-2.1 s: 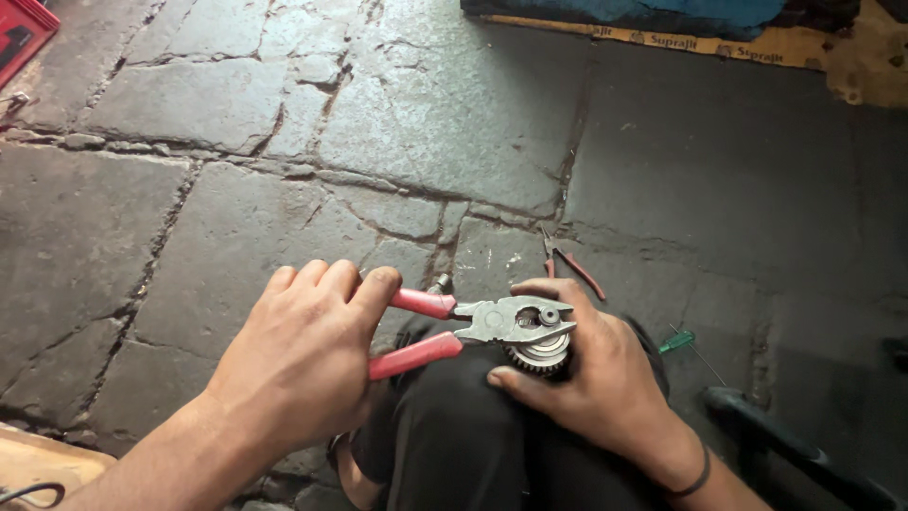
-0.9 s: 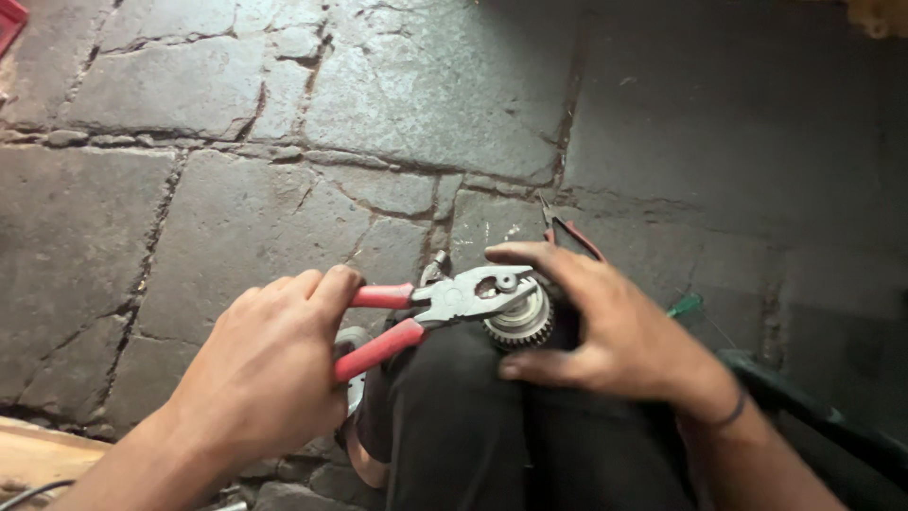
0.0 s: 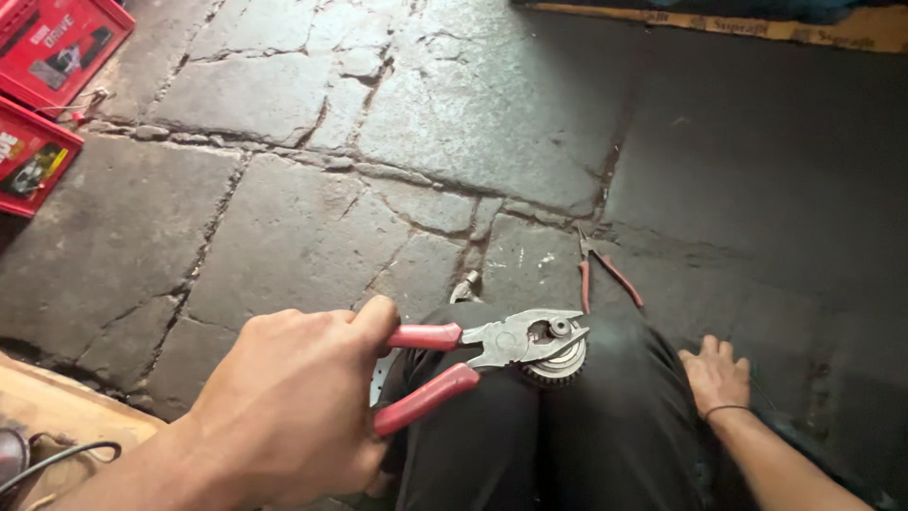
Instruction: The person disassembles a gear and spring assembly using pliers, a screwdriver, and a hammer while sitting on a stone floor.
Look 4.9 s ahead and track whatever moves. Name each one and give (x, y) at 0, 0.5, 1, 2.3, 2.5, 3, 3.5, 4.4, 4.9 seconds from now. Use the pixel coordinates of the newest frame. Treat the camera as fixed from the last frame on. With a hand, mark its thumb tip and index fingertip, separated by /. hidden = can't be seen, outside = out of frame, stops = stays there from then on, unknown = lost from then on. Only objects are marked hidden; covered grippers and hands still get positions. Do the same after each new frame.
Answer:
red-handled combination pliers: (461, 353) (482, 319) (480, 312) (494, 314) (491, 312) (507, 319) (508, 322) (505, 322) (515, 325)
metal gear and spring assembly: (553, 356) (547, 334) (544, 330) (536, 334) (538, 331) (551, 341) stops
screwdriver with green handle and yellow shaft: (782, 337) (811, 323) (756, 395) (715, 340) (667, 370) (747, 368) (722, 380) (723, 398) (681, 383)
left hand: (391, 417)/(362, 361) (395, 393)/(386, 330) (409, 379)/(403, 324) (443, 386)/(416, 360) (447, 376)/(414, 351) (448, 391)/(414, 358) (446, 392)/(411, 361) (452, 388)/(416, 359) (454, 391)/(421, 352)
right hand: (686, 364)/(682, 355) (804, 310)/(788, 294) (822, 479)/(775, 381) (783, 421)/(735, 346) (744, 490)/(685, 363) (793, 446)/(741, 359) (775, 466)/(733, 365) (785, 505)/(745, 397) (757, 497)/(709, 370)

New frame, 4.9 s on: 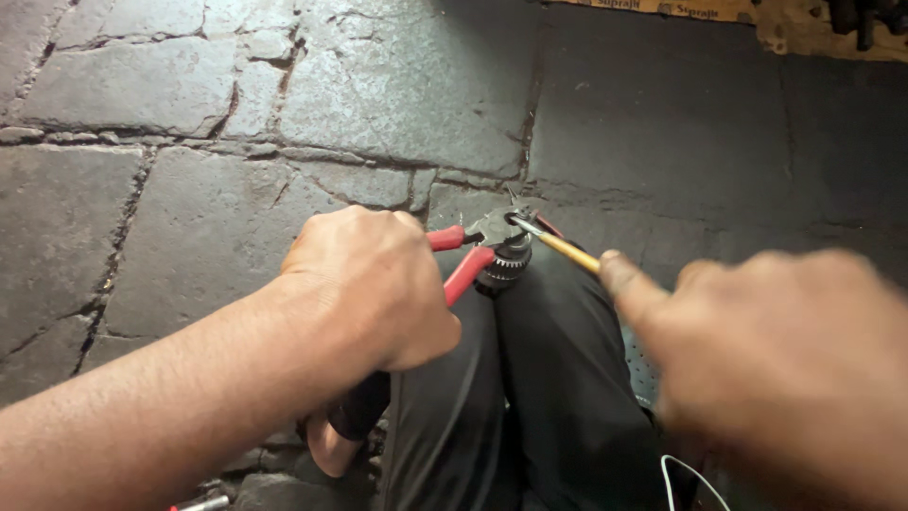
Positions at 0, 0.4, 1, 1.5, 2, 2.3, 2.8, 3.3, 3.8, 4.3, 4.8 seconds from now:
red-handled combination pliers: (468, 246) (460, 245) (452, 234) (443, 248) (445, 249) (444, 251) (445, 254) (450, 252) (449, 254) (445, 254) (441, 254)
screwdriver with green handle and yellow shaft: (607, 271) (586, 292) (704, 177) (489, 265) (485, 261) (484, 280) (491, 260) (477, 298) (473, 309) (467, 325) (463, 330)
left hand: (422, 309)/(384, 286) (427, 308)/(381, 292) (419, 282)/(396, 268) (408, 303)/(366, 293) (461, 273)/(367, 297) (455, 296)/(367, 291) (458, 278)/(367, 294) (416, 322)/(370, 289) (416, 323)/(374, 278) (406, 323)/(374, 285) (401, 325)/(371, 283)
right hand: (672, 341)/(626, 261) (645, 376)/(614, 294) (832, 89)/(817, 72) (392, 434)/(402, 412) (390, 433)/(433, 382) (364, 422)/(434, 411) (363, 434)/(429, 401) (357, 420)/(431, 425) (340, 395)/(423, 433) (394, 445)/(427, 443) (401, 450)/(421, 445)

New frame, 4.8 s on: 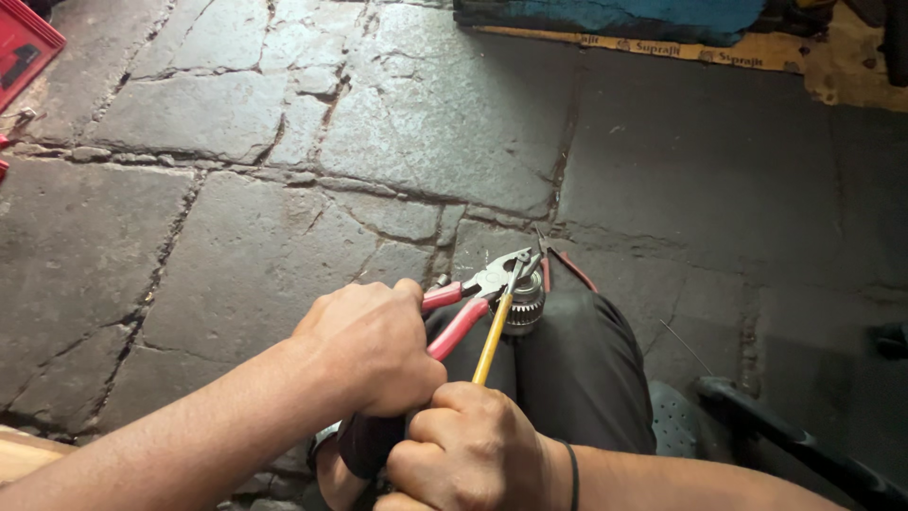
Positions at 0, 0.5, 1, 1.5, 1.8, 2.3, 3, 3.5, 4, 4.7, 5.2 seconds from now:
red-handled combination pliers: (465, 298) (443, 313) (445, 317) (438, 335) (443, 339) (448, 341) (441, 340) (438, 335) (440, 333) (443, 330) (457, 316)
metal gear and spring assembly: (521, 301) (506, 315) (511, 312) (513, 323) (518, 316) (522, 318) (516, 317) (512, 314) (516, 312) (517, 309) (518, 303)
screwdriver with green handle and yellow shaft: (480, 378) (523, 422) (503, 391) (704, 260) (726, 247) (711, 239) (702, 210) (670, 219) (691, 209) (689, 202) (628, 300)
left hand: (421, 366)/(396, 320) (390, 378)/(372, 343) (388, 390)/(371, 345) (363, 397)/(371, 338) (409, 364)/(381, 331) (399, 369)/(378, 334) (383, 378)/(378, 331) (402, 372)/(377, 330) (387, 382)/(380, 327) (382, 383)/(375, 327) (389, 389)/(378, 329)
right hand: (409, 494)/(429, 492) (479, 495)/(492, 487) (473, 493)/(474, 477) (904, 187)/(896, 257) (874, 193)/(894, 236) (862, 157)/(866, 204) (844, 99)/(844, 162) (825, 119)/(825, 168) (814, 105)/(821, 156) (800, 116)/(808, 167) (794, 335)/(768, 374)

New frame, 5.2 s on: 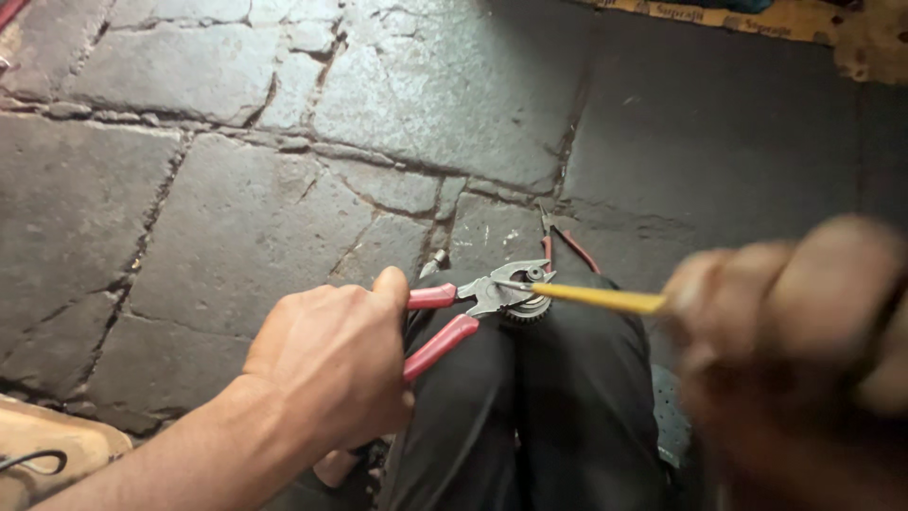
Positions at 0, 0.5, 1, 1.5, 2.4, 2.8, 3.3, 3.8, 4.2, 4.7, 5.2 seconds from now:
red-handled combination pliers: (458, 308) (467, 303) (468, 303) (471, 301) (471, 299) (464, 305) (461, 307) (464, 306) (456, 307) (430, 332) (435, 332)
metal gear and spring assembly: (525, 297) (528, 298) (527, 302) (529, 298) (528, 297) (525, 307) (523, 307) (522, 303) (518, 305) stops
screwdriver with green handle and yellow shaft: (650, 304) (550, 393) (505, 408) (496, 410) (495, 406) (532, 399) (529, 405) (491, 404) (524, 383) (786, 256) (706, 247)
left hand: (385, 385)/(374, 320) (389, 381)/(383, 315) (400, 385)/(388, 320) (403, 384)/(390, 323) (407, 377)/(394, 322) (400, 382)/(383, 330) (405, 395)/(379, 331) (396, 393)/(381, 329) (391, 385)/(374, 336) (392, 396)/(364, 335) (405, 376)/(376, 329)
right hand: (842, 357)/(803, 394) outside outside outside/(459, 508) (458, 493)/(475, 494) (461, 492)/(488, 475) (495, 490)/(502, 485) outside/(453, 502) (463, 506)/(487, 491) outside (879, 174)/(876, 228)

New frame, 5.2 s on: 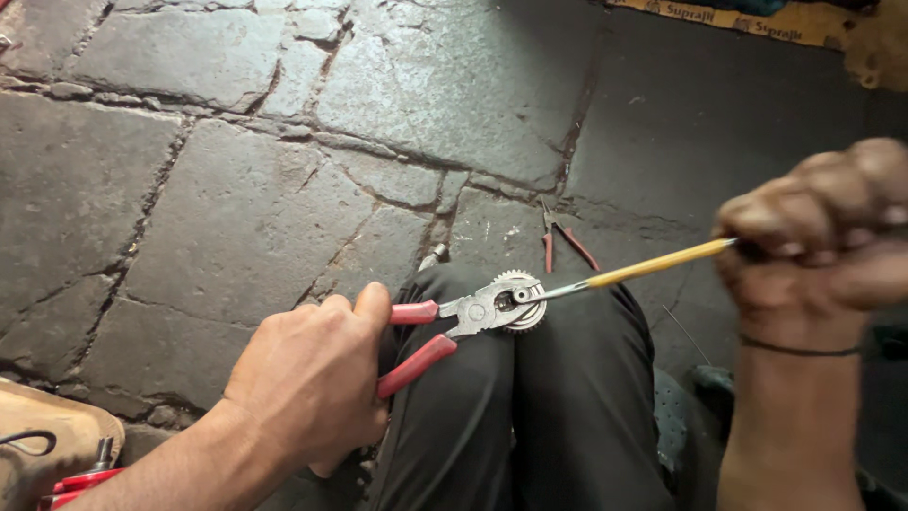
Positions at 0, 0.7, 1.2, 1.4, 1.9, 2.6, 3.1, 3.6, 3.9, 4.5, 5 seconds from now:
red-handled combination pliers: (438, 326) (441, 329) (444, 330) (443, 328) (444, 336) (452, 339) (452, 340) (458, 341) (454, 333) (457, 312) (455, 295)
screwdriver with green handle and yellow shaft: (717, 247) (711, 231) (717, 225) (694, 234) (711, 232) (690, 188) (650, 157) (600, 163) (666, 146) (738, 211) (737, 280)
left hand: (407, 371)/(378, 322) (400, 376)/(380, 322) (413, 376)/(386, 321) (409, 372)/(372, 328) (442, 362)/(383, 327) (366, 361)/(367, 316) (389, 366)/(367, 323) (378, 342)/(370, 306) (437, 356)/(371, 318) (390, 377)/(377, 313) (369, 368)/(371, 306)
right hand: (899, 177)/(893, 233) (885, 142)/(856, 217) (878, 151)/(846, 217) (869, 150)/(834, 217) (859, 149)/(845, 211) (808, 58)/(842, 122) (751, 19)/(782, 68) outside/(698, 50) (725, 2)/(761, 61) (868, 155)/(863, 191) (871, 329)/(844, 377)

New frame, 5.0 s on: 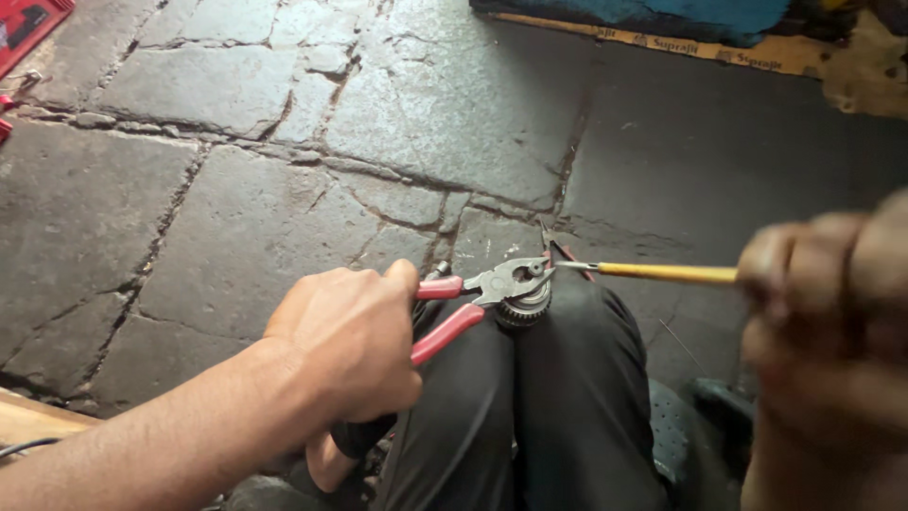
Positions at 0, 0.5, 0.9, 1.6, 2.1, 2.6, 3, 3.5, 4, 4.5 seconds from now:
screwdriver with green handle and yellow shaft: (724, 275) (634, 194) (563, 236) (545, 242) (636, 321) (523, 426) (518, 427) (519, 424) (518, 429) (512, 431)
left hand: (383, 366)/(384, 309) (376, 367)/(381, 313) (371, 367)/(375, 311) (370, 368)/(368, 311) (381, 374)/(376, 317) (385, 376)/(379, 321) (379, 379)/(379, 319) (385, 377)/(377, 319) (373, 381)/(371, 326) (382, 376)/(378, 318)
right hand: (842, 312)/(824, 362) (589, 193)/(607, 180) (524, 235)/(542, 251) (520, 237)/(537, 239) (569, 337)/(593, 339) outside outside outside outside outside

